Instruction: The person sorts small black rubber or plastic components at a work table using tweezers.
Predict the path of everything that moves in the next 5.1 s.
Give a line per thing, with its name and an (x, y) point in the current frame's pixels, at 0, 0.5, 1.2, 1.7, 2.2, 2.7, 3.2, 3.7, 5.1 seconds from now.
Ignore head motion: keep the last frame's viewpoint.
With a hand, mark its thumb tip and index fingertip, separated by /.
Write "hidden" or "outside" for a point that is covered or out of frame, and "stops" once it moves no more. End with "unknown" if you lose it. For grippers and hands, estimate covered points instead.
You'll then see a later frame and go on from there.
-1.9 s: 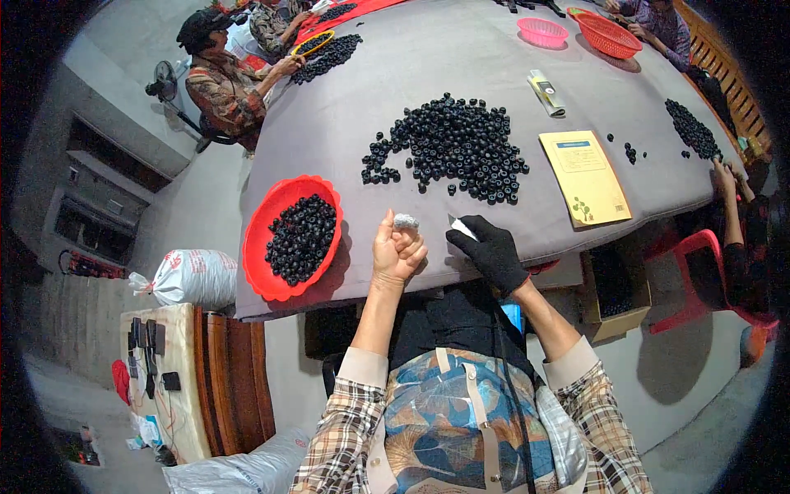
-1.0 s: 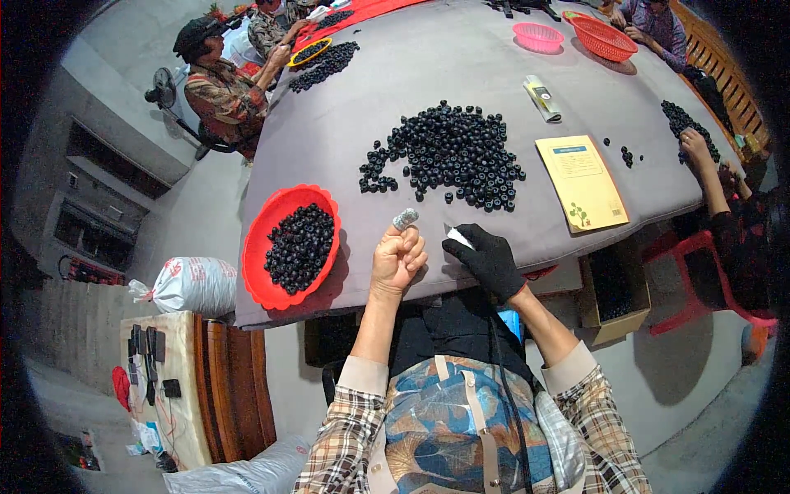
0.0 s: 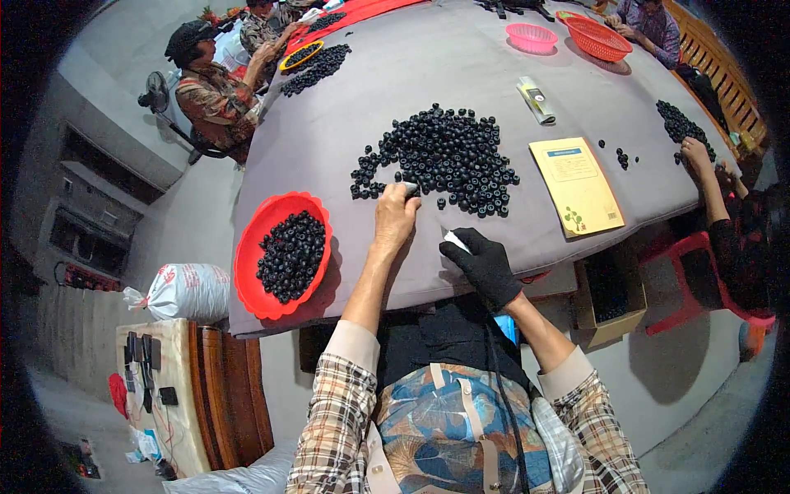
small black ring component: (415, 195) (431, 228) (443, 242) (442, 242) (439, 239) (436, 238) stops
left hand: (417, 197)/(413, 183) (432, 233)/(430, 222) (447, 250)/(446, 236) (445, 251)/(445, 235) (440, 242)/(447, 231) (434, 241)/(438, 236) stops

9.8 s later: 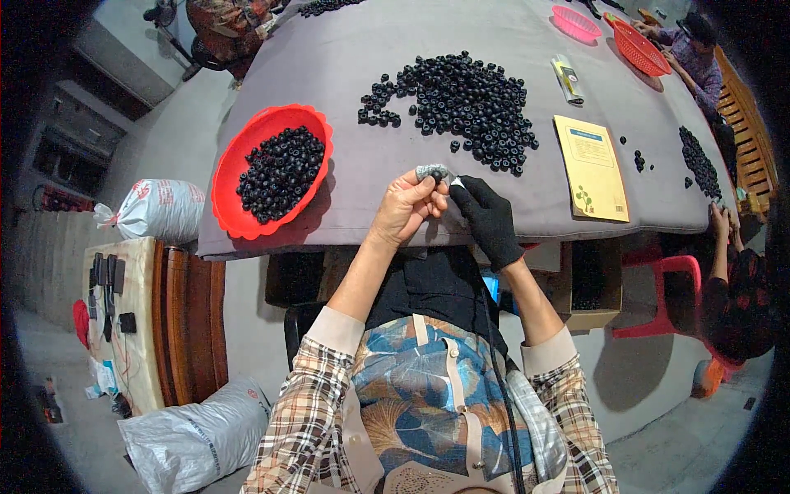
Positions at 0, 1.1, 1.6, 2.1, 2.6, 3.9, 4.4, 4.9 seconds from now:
small black ring component: (454, 146) (454, 146) (450, 146) (447, 146) (450, 176) stops
left hand: (427, 177)/(439, 177) (316, 159)/(316, 151) (447, 157)/(448, 144) (448, 150)/(448, 153) (442, 173)/(448, 178) stops

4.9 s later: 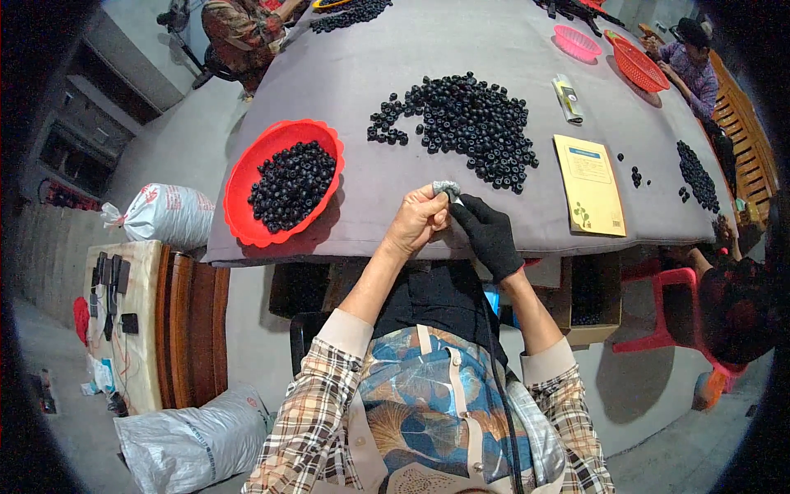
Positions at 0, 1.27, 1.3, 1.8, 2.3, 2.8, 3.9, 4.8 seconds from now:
small white-handled blade tool: (457, 200) (458, 199) (458, 198) (455, 203) (456, 201) (464, 195) hidden (477, 183)
small black ring component: (449, 194) (451, 194) (452, 194) (447, 193) (449, 193) (385, 168) hidden hidden
left hand: (446, 192)/(454, 192) (448, 195)/(455, 194) (449, 195)/(456, 194) (443, 192)/(451, 189) (443, 192)/(451, 188) (373, 175)/(380, 171) (473, 170)/(466, 160) (471, 202)/(475, 195)
right hand: (462, 221)/(452, 204) (457, 215)/(454, 200) (458, 214)/(455, 200) (463, 221)/(452, 206) (464, 219)/(451, 204) (467, 218)/(458, 201) (479, 200)/(473, 192) (476, 196)/(475, 187)

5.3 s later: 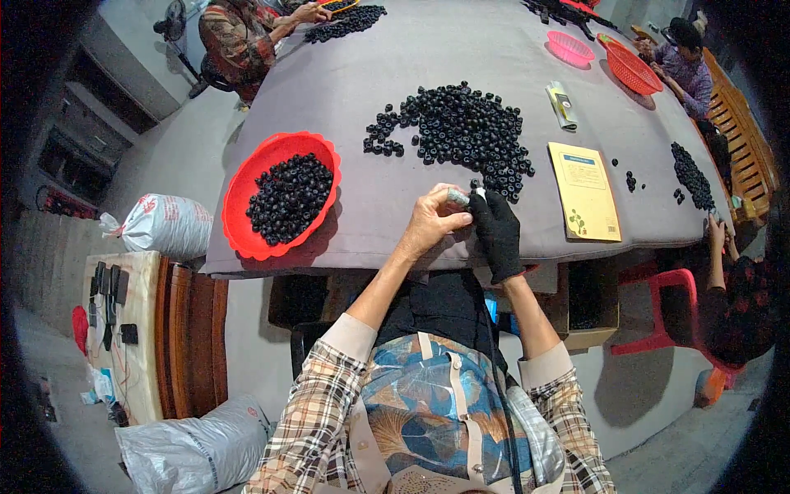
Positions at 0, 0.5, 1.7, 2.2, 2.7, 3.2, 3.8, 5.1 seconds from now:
small white-handled blade tool: (480, 193) (476, 197) (458, 214) (456, 211) (456, 211) (455, 210) (457, 207) hidden
small black ring component: (468, 207) (465, 206) (449, 204) (449, 203) (448, 204) (449, 204) (449, 204) hidden
left hand: (468, 211)/(469, 203) (463, 213)/(466, 209) (445, 203)/(450, 199) (445, 204)/(450, 201) (446, 204)/(452, 205) (446, 205)/(451, 204) (446, 205)/(453, 205) (460, 191)/(456, 183)
right hand: (474, 202)/(473, 197) (472, 205)/(472, 198) (455, 229)/(454, 212) (455, 228)/(453, 212) (457, 228)/(451, 213) (456, 227)/(449, 212) (462, 229)/(452, 210) (488, 214)/(482, 196)

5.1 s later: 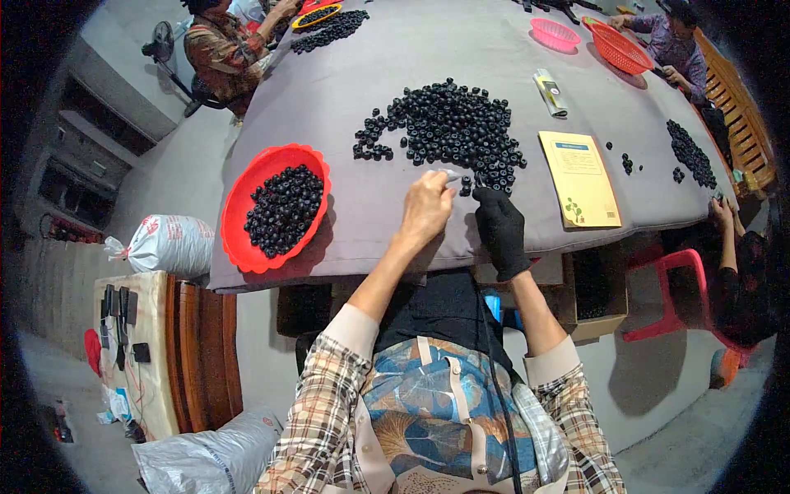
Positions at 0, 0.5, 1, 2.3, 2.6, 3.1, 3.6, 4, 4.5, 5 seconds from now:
small white-handled blade tool: hidden hidden (461, 197) (451, 213) (451, 212) stops
small black ring component: (467, 182) (472, 188) (451, 199) (443, 203) stops
left hand: (451, 190)/(447, 182) (471, 197)/(461, 189) (448, 201)/(452, 194) (438, 205)/(443, 200) stops
right hand: (481, 210)/(473, 193) (485, 209)/(474, 193) (464, 212)/(458, 201) (453, 232)/(443, 214) stops

